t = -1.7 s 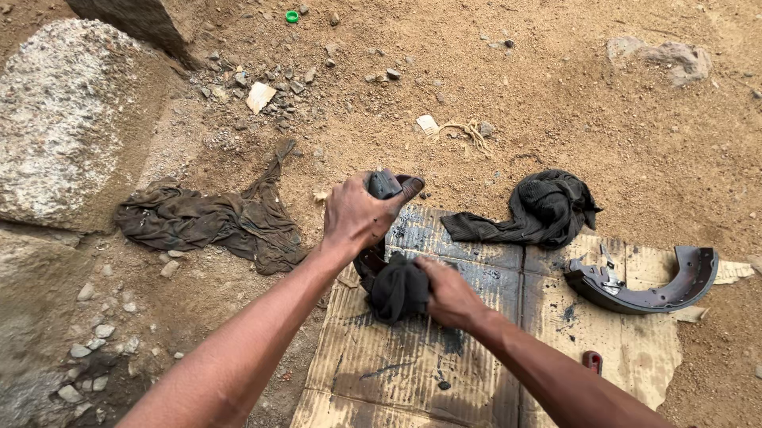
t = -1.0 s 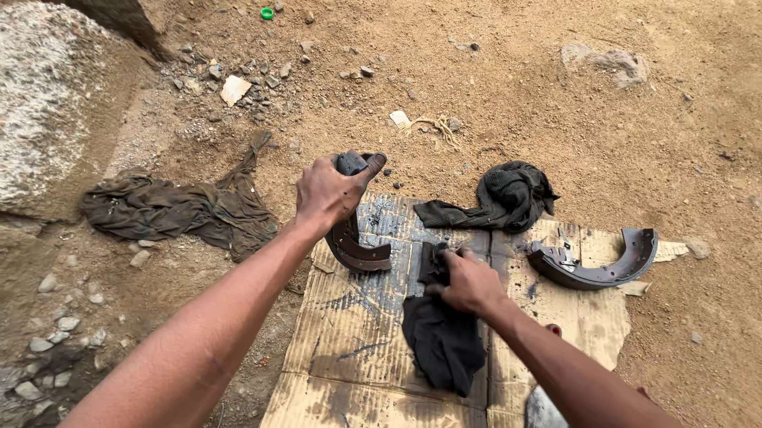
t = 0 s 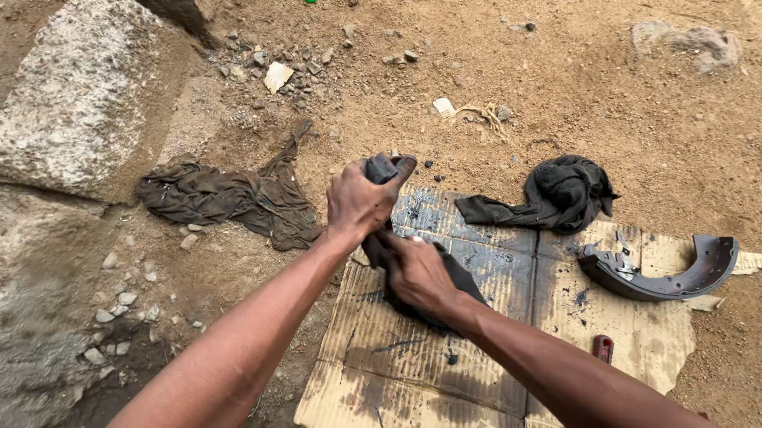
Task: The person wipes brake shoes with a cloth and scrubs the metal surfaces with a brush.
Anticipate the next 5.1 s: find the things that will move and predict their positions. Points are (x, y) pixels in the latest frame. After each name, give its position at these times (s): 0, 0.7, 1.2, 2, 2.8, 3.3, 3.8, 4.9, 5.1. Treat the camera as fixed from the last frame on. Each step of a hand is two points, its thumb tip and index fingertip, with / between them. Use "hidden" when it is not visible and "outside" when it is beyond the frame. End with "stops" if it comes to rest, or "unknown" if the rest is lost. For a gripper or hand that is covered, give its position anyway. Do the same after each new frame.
curved metal brake shoe: (376, 233) (373, 237) (375, 238) (374, 250) (372, 254) (382, 253) (375, 251) (366, 246) (367, 243)
black wiping cloth: (452, 281) (454, 283) (458, 283) (449, 307) (450, 313) (452, 309) (456, 310) (457, 297) (460, 306)
left hand: (408, 164)/(377, 189) (405, 169)/(376, 198) (406, 168)/(376, 200) (398, 180)/(370, 202) (381, 178)/(355, 203) (412, 175)/(382, 198) (403, 174)/(377, 196) (363, 158)/(353, 194) (365, 155)/(352, 190)
right hand: (389, 257)/(382, 254) (394, 262)/(384, 257) (386, 271)/(381, 256) (425, 272)/(420, 261) (421, 268)/(412, 261) (431, 271)/(425, 262) (444, 277)/(418, 261) (447, 243)/(437, 218) (413, 254)/(410, 241)

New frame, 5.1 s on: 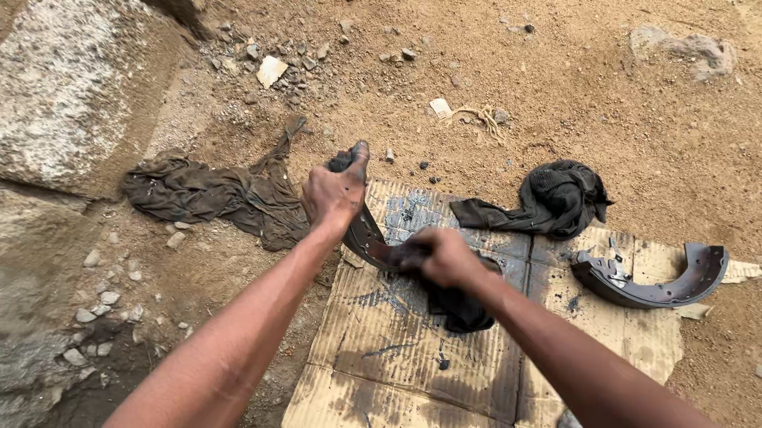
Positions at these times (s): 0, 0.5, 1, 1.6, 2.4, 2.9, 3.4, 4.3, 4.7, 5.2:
curved metal brake shoe: (362, 238) (369, 237) (370, 235) (352, 236) (369, 250) (367, 252) (368, 251) (367, 262) (364, 261) (389, 284)
black wiping cloth: (455, 301) (456, 272) (467, 264) (453, 261) (436, 284) (452, 270) (456, 270) (435, 299) (433, 301) (480, 316)
left hand: (362, 148)/(347, 184) (379, 155)/(361, 190) (375, 158)/(355, 186) (353, 163)/(345, 193) (410, 178)/(406, 172) (401, 178)/(379, 177) (396, 177)/(371, 177) (413, 193)/(398, 185) (403, 190)/(388, 183) (389, 210)/(380, 217)
right hand: (408, 249)/(406, 236) (373, 223)/(362, 229) (385, 249)/(382, 244) (377, 243)/(384, 253) (420, 224)/(419, 206) (392, 251)/(385, 245) (393, 249)/(387, 245) (402, 287)/(385, 252) (404, 294)/(386, 271) (452, 307)/(431, 293)

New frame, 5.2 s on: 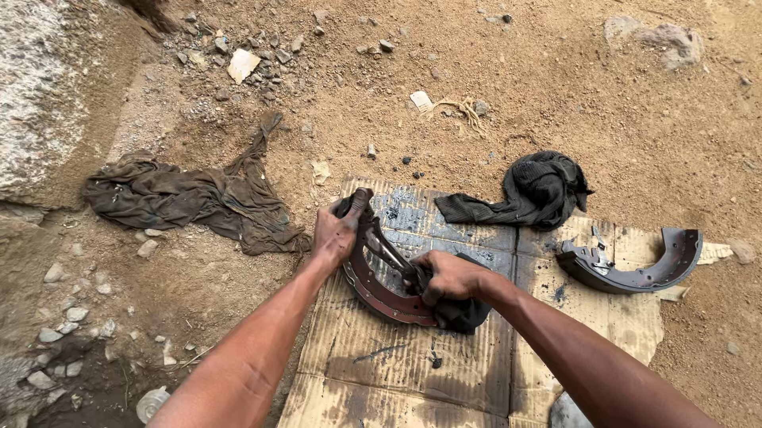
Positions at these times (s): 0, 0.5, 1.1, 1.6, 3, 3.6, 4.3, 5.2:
curved metal brake shoe: (367, 281) (378, 288) (381, 283) stops
black wiping cloth: (460, 309) (464, 303) (465, 299) (468, 298) (463, 302) (461, 294) (465, 298) (472, 281)
left hand: (364, 205)/(355, 212) (401, 255)/(371, 188) (387, 263)/(384, 203) (384, 262)/(365, 202) (379, 259)/(377, 194) stops
right hand: (432, 302)/(410, 288) (431, 296)/(416, 283) (426, 287)/(413, 277) (429, 287)/(412, 277) (419, 266)/(423, 258) (429, 253)/(437, 256) (436, 268)/(432, 267) (388, 254)/(393, 243)

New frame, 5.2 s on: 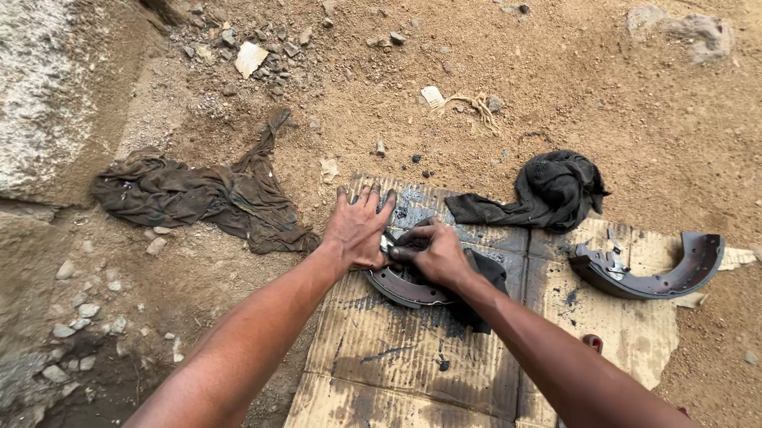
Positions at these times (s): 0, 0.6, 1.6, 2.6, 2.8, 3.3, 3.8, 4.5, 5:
black wiping cloth: (480, 283) (469, 310) (465, 307) (478, 271) (477, 269) (453, 288) (471, 279) (471, 269) (437, 265)
right hand: (394, 253)/(399, 242) (438, 269)/(410, 265) (400, 250)/(386, 242) (384, 238)/(385, 215) (390, 224)/(394, 205) (392, 225)/(391, 208) (394, 216)/(387, 207) (388, 222)/(383, 206) (390, 223)/(392, 202)

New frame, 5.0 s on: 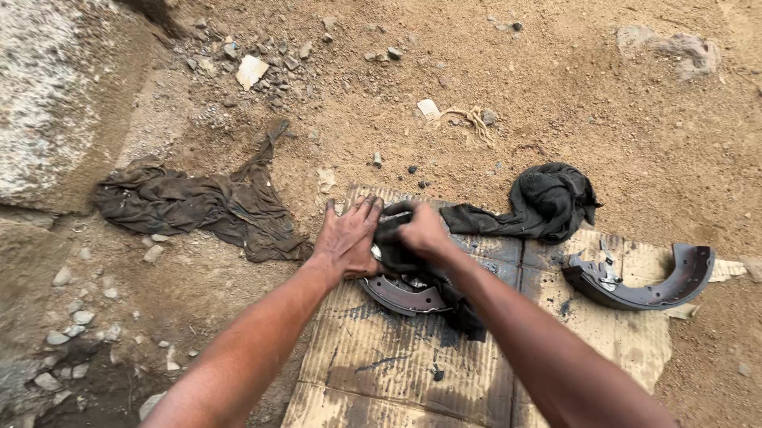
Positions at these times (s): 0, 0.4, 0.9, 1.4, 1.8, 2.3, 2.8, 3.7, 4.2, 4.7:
curved metal brake shoe: (382, 289) (382, 290) (379, 288) (380, 285) (382, 287) (379, 285) (376, 283) (367, 278) (367, 280) (359, 280)
black wiping cloth: (435, 276) (440, 274) (475, 284) (477, 283) (480, 284) (474, 295) (461, 301) (464, 276) (458, 281) (431, 286)
left hand: (383, 268)/(373, 200) (385, 269)/(374, 198) (391, 275)/(374, 199) (393, 275)/(379, 204) (396, 269)/(381, 206) (392, 243)/(377, 207) (405, 248)/(408, 162) (317, 235)/(305, 223) (326, 242)/(314, 219) (343, 240)/(312, 227)
right hand: (388, 234)/(390, 214) (412, 226)/(404, 208) (421, 280)/(426, 272) (427, 280)/(424, 268) (417, 278)/(419, 273) (416, 240)/(429, 236) (401, 227)/(392, 242) (360, 223)/(356, 213) (361, 219)/(366, 210) (386, 230)/(378, 220)

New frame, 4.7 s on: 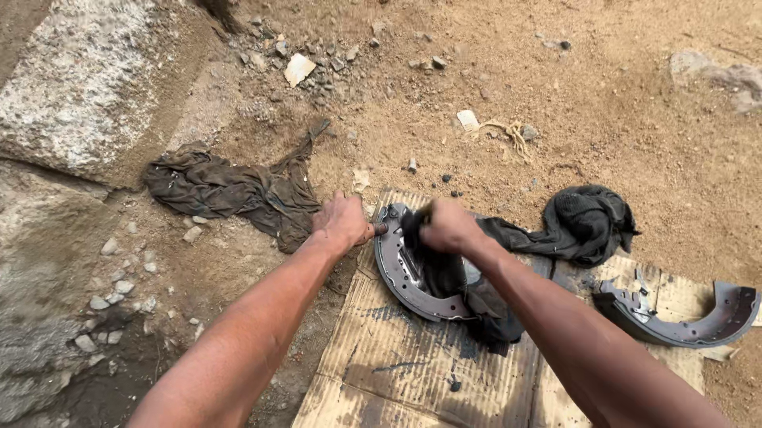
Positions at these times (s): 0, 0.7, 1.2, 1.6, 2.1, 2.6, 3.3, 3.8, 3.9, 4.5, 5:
black wiping cloth: (467, 291) (430, 262) (431, 269) (499, 287) (501, 285) (465, 285) (490, 287) (447, 267) (470, 273) (441, 264) (458, 282)
left hand: (384, 236)/(354, 220) (371, 234)/(359, 216) (376, 234)/(359, 215) (372, 233)/(359, 215) (364, 229)/(357, 212) (368, 230)/(356, 216) (362, 229)/(356, 216) (370, 228)/(359, 219) (372, 230)/(358, 219) (368, 228)/(360, 219) (382, 232)/(368, 224)
right hand: (426, 231)/(419, 219) (406, 195)/(404, 188) (393, 203)/(400, 191) (399, 209)/(399, 200) (405, 216)/(391, 202) (431, 210)/(400, 198) (394, 222)/(398, 207) (419, 209)/(414, 184) (448, 192)/(441, 184) (412, 203)/(408, 187) (420, 216)/(419, 204)

